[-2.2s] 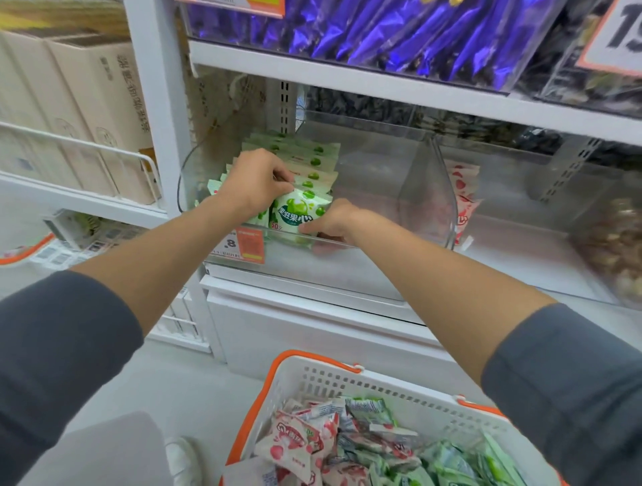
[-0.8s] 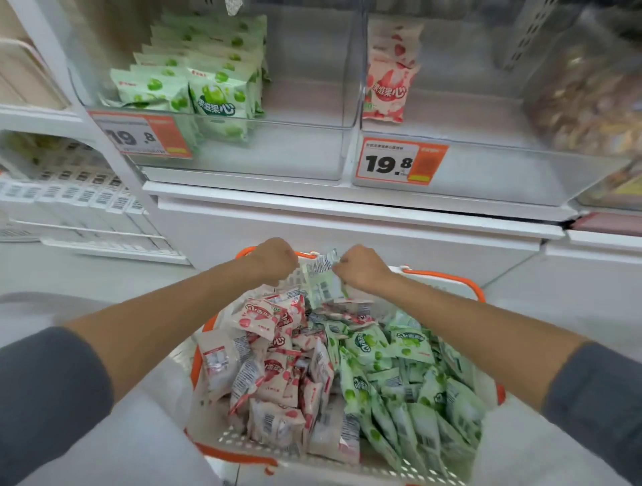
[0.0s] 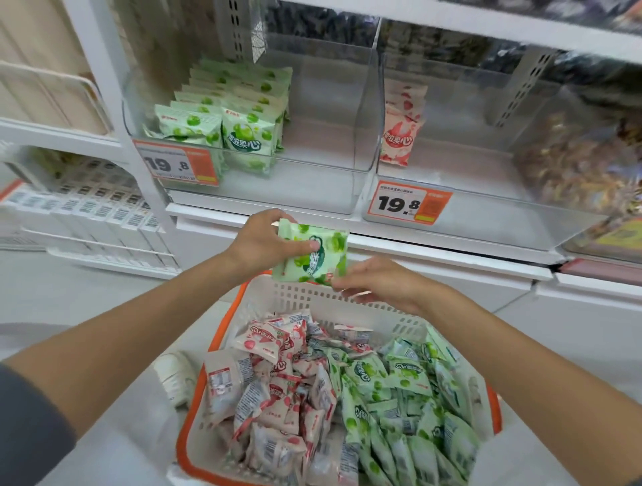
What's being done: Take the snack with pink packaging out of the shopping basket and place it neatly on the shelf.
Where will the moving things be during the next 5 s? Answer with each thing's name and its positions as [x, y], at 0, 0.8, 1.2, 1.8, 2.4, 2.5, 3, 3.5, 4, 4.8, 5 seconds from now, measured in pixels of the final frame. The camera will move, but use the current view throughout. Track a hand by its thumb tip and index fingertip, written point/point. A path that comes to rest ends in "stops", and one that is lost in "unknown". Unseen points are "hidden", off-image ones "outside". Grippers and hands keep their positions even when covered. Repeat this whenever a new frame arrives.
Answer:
green snack packet: [312, 255] [305, 228] [282, 115] [250, 140] [247, 136] stops
green snack packet: hidden hidden hidden hidden hidden [368, 378] [370, 377] [352, 290] [289, 180] [244, 160] [240, 156]
left hand: [319, 245]/[298, 233] [292, 188]/[291, 220] [260, 77]/[261, 103] [238, 119]/[235, 112] [261, 167]/[265, 161] [294, 223]/[296, 217] [307, 308]/[315, 310] [333, 314]/[334, 281] [275, 210]/[286, 216] [180, 125]/[192, 131] [180, 124]/[192, 130]
right hand: [327, 282]/[330, 278] [310, 243]/[309, 241] [292, 129]/[296, 141] [246, 161]/[275, 149] [294, 146]/[288, 141] [303, 199]/[298, 197] [354, 371]/[370, 360] [353, 284]/[353, 274] [309, 177]/[306, 163] [252, 137]/[249, 134] [249, 138]/[247, 130]

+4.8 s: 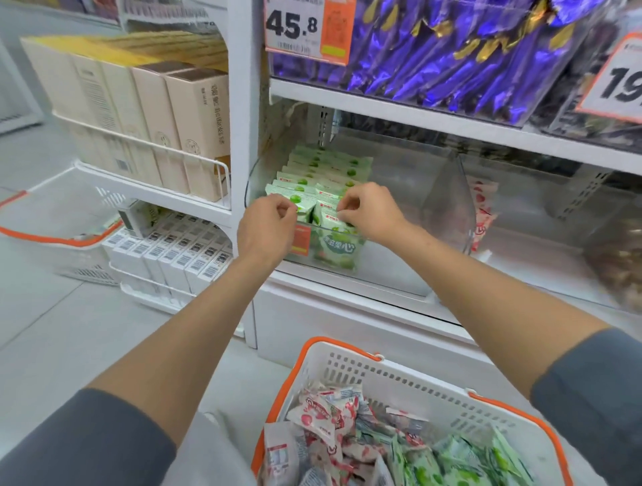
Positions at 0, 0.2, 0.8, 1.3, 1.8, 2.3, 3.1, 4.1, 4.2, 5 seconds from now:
green snack packet: hidden hidden [435, 481] [441, 485] [422, 362] [347, 203] [341, 243] stops
green snack packet: hidden hidden hidden hidden hidden hidden hidden [399, 344] [386, 323] [347, 207]
left hand: [289, 204]/[297, 209] [290, 204]/[297, 208] [356, 280]/[359, 287] [370, 382]/[366, 392] [401, 380]/[404, 355] [334, 218]/[335, 205] [338, 229]/[349, 224] [404, 370]/[410, 342] [392, 344]/[391, 313] [342, 217]/[334, 212]
right hand: [343, 217]/[341, 214] [341, 218]/[339, 210] [379, 251]/[371, 248] [432, 466]/[445, 465] [422, 351]/[415, 334] [359, 196]/[352, 182] [384, 240]/[370, 236] [437, 331]/[431, 353] [432, 314]/[429, 329] [356, 213]/[356, 195]

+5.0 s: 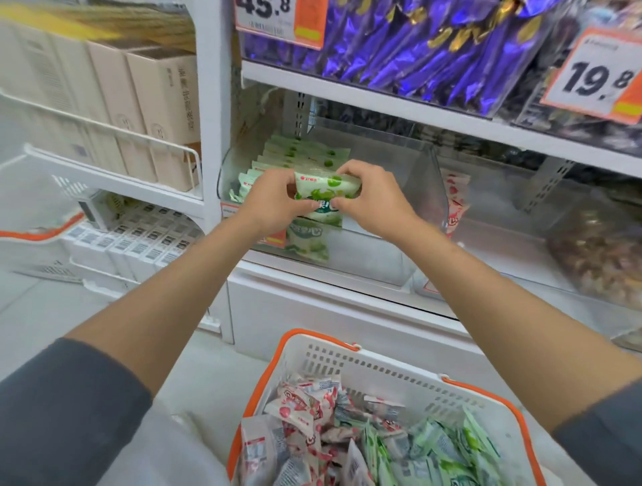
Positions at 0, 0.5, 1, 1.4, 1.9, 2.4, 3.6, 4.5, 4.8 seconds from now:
green snack packet: [324, 197] [313, 208] [312, 227] [313, 231] [311, 231] [307, 235] stops
left hand: [318, 207]/[310, 202] [307, 197]/[306, 191] [306, 218]/[287, 211] [322, 219]/[311, 220] [317, 211]/[293, 227] [306, 205]/[279, 226] [315, 191]/[317, 166] [303, 169]/[306, 156] [347, 264]/[348, 279]
right hand: [332, 203]/[333, 185] [316, 215]/[337, 213] [312, 222]/[338, 222] [328, 211]/[318, 208] [324, 210]/[322, 203] [325, 215]/[325, 209] [357, 162]/[327, 190] [340, 181]/[330, 200] [376, 255]/[366, 260]

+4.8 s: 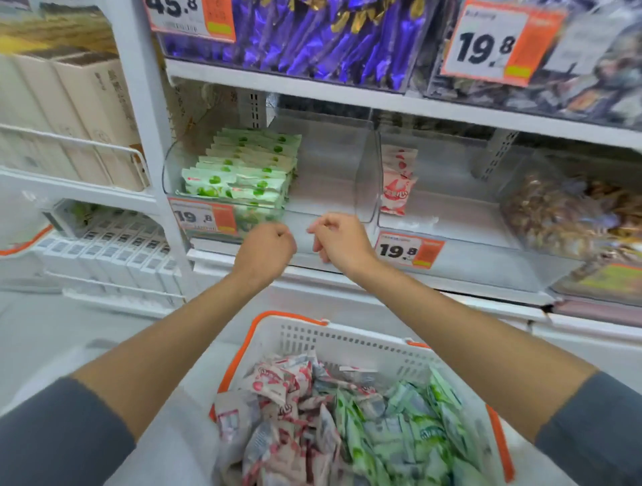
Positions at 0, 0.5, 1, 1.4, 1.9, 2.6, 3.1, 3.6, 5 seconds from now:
green snack packet: [444, 393] [421, 394] [406, 394] [397, 383] [365, 331] [313, 199] [315, 160] stops
left hand: [290, 242]/[294, 257] [318, 338]/[310, 351] [319, 351]/[312, 364] [322, 354]/[321, 361] [375, 334]/[365, 319] [319, 222]/[318, 219] [281, 152]/[279, 144] [280, 154]/[280, 144] unknown
right hand: [320, 232]/[309, 237] [434, 379]/[426, 368] [414, 390]/[418, 359] [404, 392]/[395, 362] [375, 302]/[369, 284] [316, 207]/[317, 200] [316, 165]/[329, 149] [321, 159]/[326, 162] [319, 388]/[311, 388]

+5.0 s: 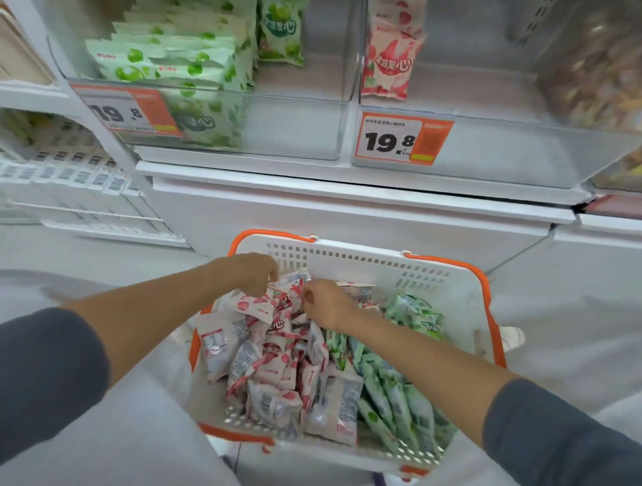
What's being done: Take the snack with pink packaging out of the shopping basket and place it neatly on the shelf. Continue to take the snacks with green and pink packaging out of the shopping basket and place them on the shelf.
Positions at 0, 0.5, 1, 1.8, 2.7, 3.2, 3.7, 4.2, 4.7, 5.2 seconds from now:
pink snack packet: hidden [306, 255] [335, 167] [394, 77] [391, 66] [392, 52] stops
pink snack packet: hidden hidden hidden hidden hidden [244, 366] [253, 349] [297, 235] [322, 217] [318, 212]
right hand: [308, 304]/[300, 304] [306, 286]/[312, 240] [342, 146]/[326, 174] [393, 86]/[391, 83] [408, 76]/[427, 62] [340, 262]/[329, 253] [329, 304]/[324, 296] [318, 199]/[339, 234] [360, 213]/[346, 235] [342, 200]/[337, 206]

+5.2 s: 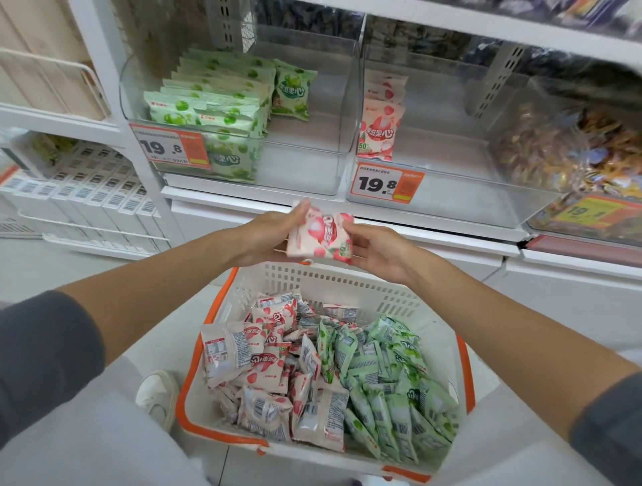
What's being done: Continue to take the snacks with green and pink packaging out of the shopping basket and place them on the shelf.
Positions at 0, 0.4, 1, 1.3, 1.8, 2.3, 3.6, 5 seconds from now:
pink snack packet: [321, 235] [323, 219] [408, 112] [377, 139] stops
pink snack packet: [230, 351] [230, 351] [230, 351] [230, 351] [230, 351] [230, 351] [234, 352] [334, 231]
left hand: [313, 208]/[320, 237] [316, 207]/[314, 218] [365, 116]/[350, 129] [366, 128]/[349, 141] [366, 127]/[347, 139] [358, 125]/[339, 140] [198, 358]/[237, 337] [331, 236]/[318, 236]
right hand: [339, 228]/[334, 233] [343, 229]/[339, 226] [411, 138]/[423, 136] [368, 163]/[377, 150] [374, 161]/[383, 148] [381, 134]/[391, 140] [325, 327]/[314, 323] [350, 250]/[355, 231]

